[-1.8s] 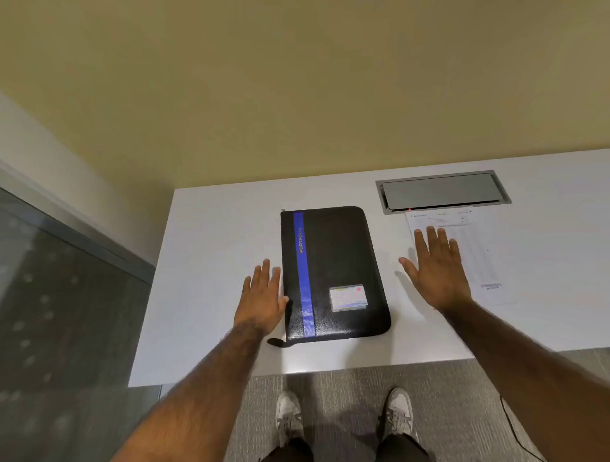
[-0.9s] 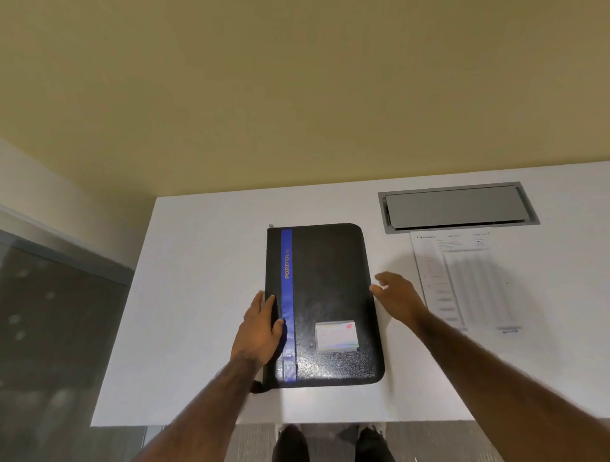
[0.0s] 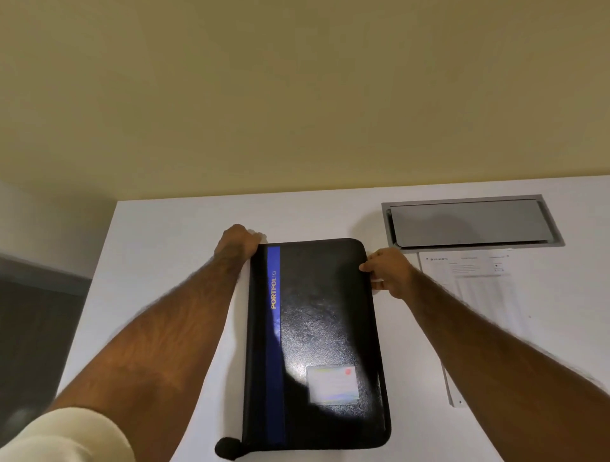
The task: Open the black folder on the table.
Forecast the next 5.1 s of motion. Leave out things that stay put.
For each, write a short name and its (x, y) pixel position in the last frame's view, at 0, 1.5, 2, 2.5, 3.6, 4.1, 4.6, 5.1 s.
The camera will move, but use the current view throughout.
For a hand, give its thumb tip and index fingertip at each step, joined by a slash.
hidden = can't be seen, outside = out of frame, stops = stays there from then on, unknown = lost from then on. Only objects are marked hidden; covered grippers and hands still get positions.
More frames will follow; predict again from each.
black zippered portfolio folder: (315, 338) (313, 336) (313, 335) (315, 336) (318, 330) (317, 329) (315, 323) (316, 324)
left hand: (261, 235)/(250, 246) (302, 234)/(296, 226) (346, 234)/(346, 238) (339, 243)/(340, 243) (335, 237)/(339, 233) (336, 233)/(341, 231) (332, 229)/(336, 228) (376, 294)/(380, 298)
right hand: (362, 268)/(364, 266) (365, 266)/(366, 262) (363, 267)/(368, 263) (373, 245)/(365, 237) (372, 235)/(361, 237) (385, 256)/(375, 260) (390, 297)/(381, 299) (396, 308)/(384, 318)

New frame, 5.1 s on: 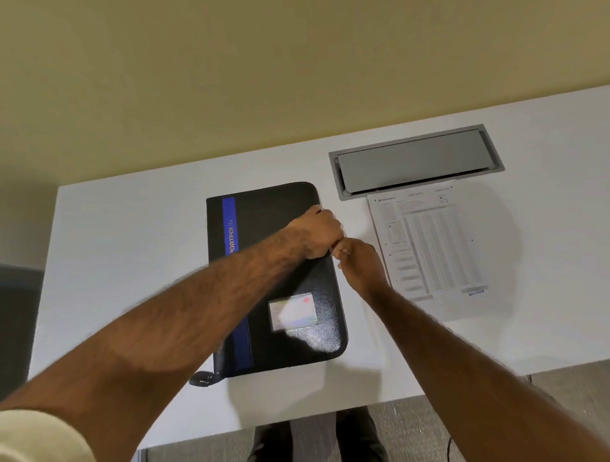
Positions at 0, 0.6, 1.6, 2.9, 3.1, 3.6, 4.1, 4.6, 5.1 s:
left hand: (324, 239)/(330, 242) (316, 242)/(327, 243) (305, 319)/(311, 301) (319, 353)/(336, 356) (317, 353)/(328, 363) (316, 352)/(330, 359) (345, 349)/(343, 349) (343, 336)/(335, 335) (316, 359)/(320, 363)
right hand: (343, 248)/(335, 260) (351, 281)/(338, 282) (341, 294)/(345, 298) (330, 298)/(333, 305) (337, 293)/(335, 305) (343, 326)/(341, 333) (328, 322)/(334, 335) (327, 319)/(331, 329) (324, 317)/(327, 325)

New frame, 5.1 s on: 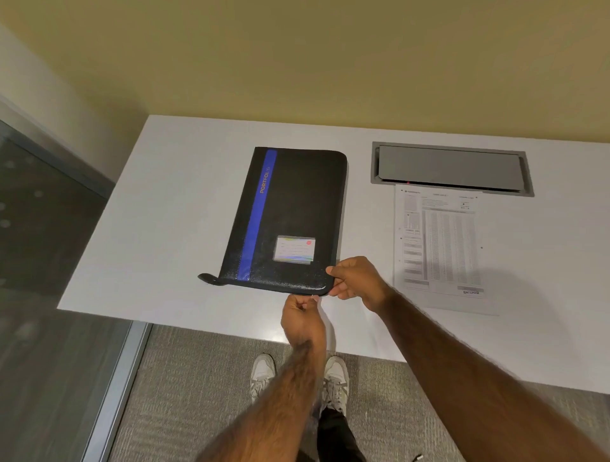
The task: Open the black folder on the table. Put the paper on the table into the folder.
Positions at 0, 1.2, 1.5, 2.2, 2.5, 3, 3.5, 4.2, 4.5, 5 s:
black zippered portfolio folder: (289, 219) (289, 214) (275, 211) (226, 203) (223, 214) (235, 219) (233, 228) stops
left hand: (311, 299)/(313, 301) (211, 295)/(199, 296) (233, 285)/(198, 261) (138, 168)/(146, 154) (110, 182)/(112, 164) (144, 217)/(115, 202) (177, 239)/(157, 218) (181, 244)/(168, 224) (198, 233)/(188, 213) (365, 241)/(356, 209)
right hand: (328, 264)/(328, 273) (327, 255)/(329, 267) (299, 240)/(310, 255) (153, 224)/(155, 204) (249, 233)/(264, 214) (302, 253)/(317, 247) (296, 261)/(316, 240) (291, 259)/(311, 236) (303, 258)/(321, 238) (426, 246)/(436, 231)

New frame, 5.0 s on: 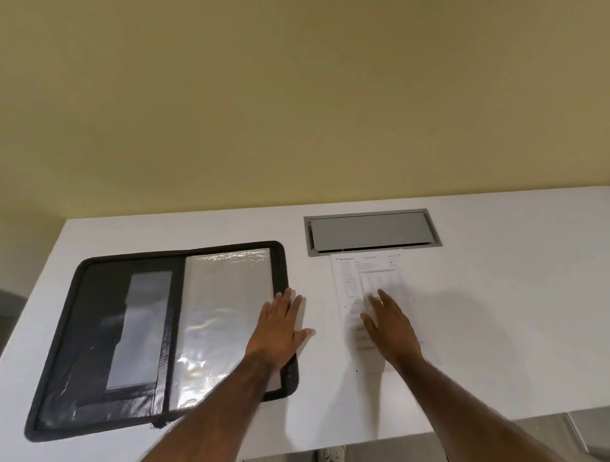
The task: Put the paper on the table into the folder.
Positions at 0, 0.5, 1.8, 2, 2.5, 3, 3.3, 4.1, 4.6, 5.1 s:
white printed paper sheets: (376, 310) (376, 310) (385, 310) (386, 309) (386, 303) (399, 256) (406, 255) (401, 269) (390, 266) (283, 237)
left hand: (310, 324)/(296, 291) (352, 329)/(343, 288) (351, 338)/(341, 294) (351, 338)/(341, 295) (365, 309)/(343, 280) (374, 257)/(366, 243) (377, 254)/(371, 239) (371, 266)/(369, 254) (359, 264)/(356, 254) (220, 237)/(232, 242)
right hand: (366, 315)/(371, 296) (395, 285)/(399, 259) (383, 275)/(393, 254) (384, 265)/(398, 249) (407, 289)/(399, 279) (427, 258)/(423, 243) (426, 262)/(425, 248) (420, 277)/(420, 261) (411, 281)/(409, 264) (323, 247)/(315, 244)

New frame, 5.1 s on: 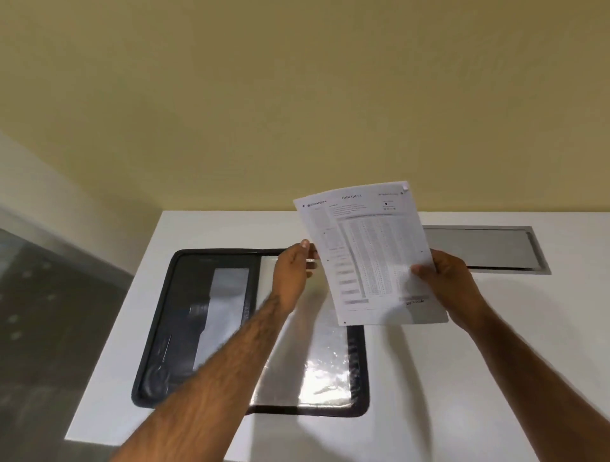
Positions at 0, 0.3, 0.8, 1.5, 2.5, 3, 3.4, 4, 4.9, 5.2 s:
white printed paper sheets: (374, 255) (359, 232) (354, 238) (337, 203) (337, 190) (305, 198) (300, 213) (284, 210) (284, 220) (286, 224)
left hand: (305, 246)/(314, 252) (281, 280)/(281, 258) (295, 288)/(291, 257) (282, 269)/(282, 273) (285, 268)/(284, 275) (286, 276)/(284, 283) (294, 275)/(297, 279) (308, 272)/(312, 275) (323, 268)/(325, 277) (326, 268)/(326, 268)
right hand: (414, 269)/(406, 265) (392, 248)/(385, 240) (387, 253)/(379, 242) (373, 217)/(367, 208) (373, 206)/(368, 199) (346, 210)/(340, 206) (340, 215)/(333, 216) (316, 222)/(314, 212) (312, 229)/(308, 221) (316, 230)/(310, 222)

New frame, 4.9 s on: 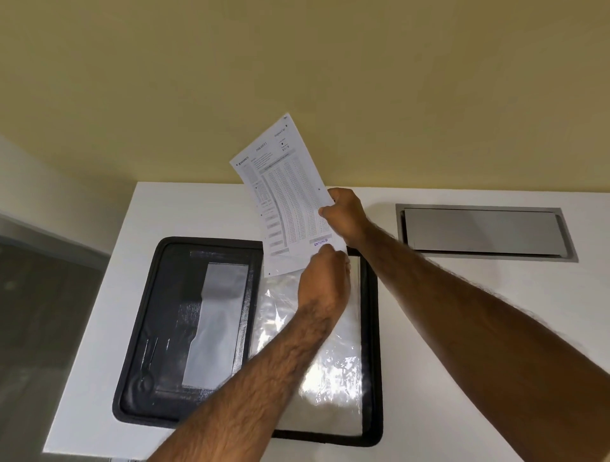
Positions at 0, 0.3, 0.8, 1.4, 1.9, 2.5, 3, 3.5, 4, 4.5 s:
black zippered portfolio folder: (253, 335) (253, 335) (253, 335) (253, 335) (253, 335) (253, 335) (253, 335) (253, 335) (261, 331) (267, 328)
white printed paper sheets: (289, 200) (292, 204) (297, 215) (306, 248) (310, 265) (313, 285) (314, 294) (315, 291) (316, 322) (324, 328)
left hand: (339, 260)/(341, 270) (343, 259)/(343, 259) (338, 244)/(343, 249) (347, 248)/(350, 257) (352, 245)/(351, 251) (348, 240)/(350, 240) (296, 246)/(308, 235) (313, 236)/(321, 223) (320, 254)/(320, 250) (316, 277)/(306, 246)
right hand: (323, 211)/(318, 200) (328, 213)/(320, 202) (333, 225)/(330, 222) (336, 230)/(340, 233) (351, 246)/(351, 246) (350, 242)/(342, 237) (349, 242)/(357, 230) (357, 257)/(350, 262) (351, 253)/(360, 256) (359, 246)/(354, 244)

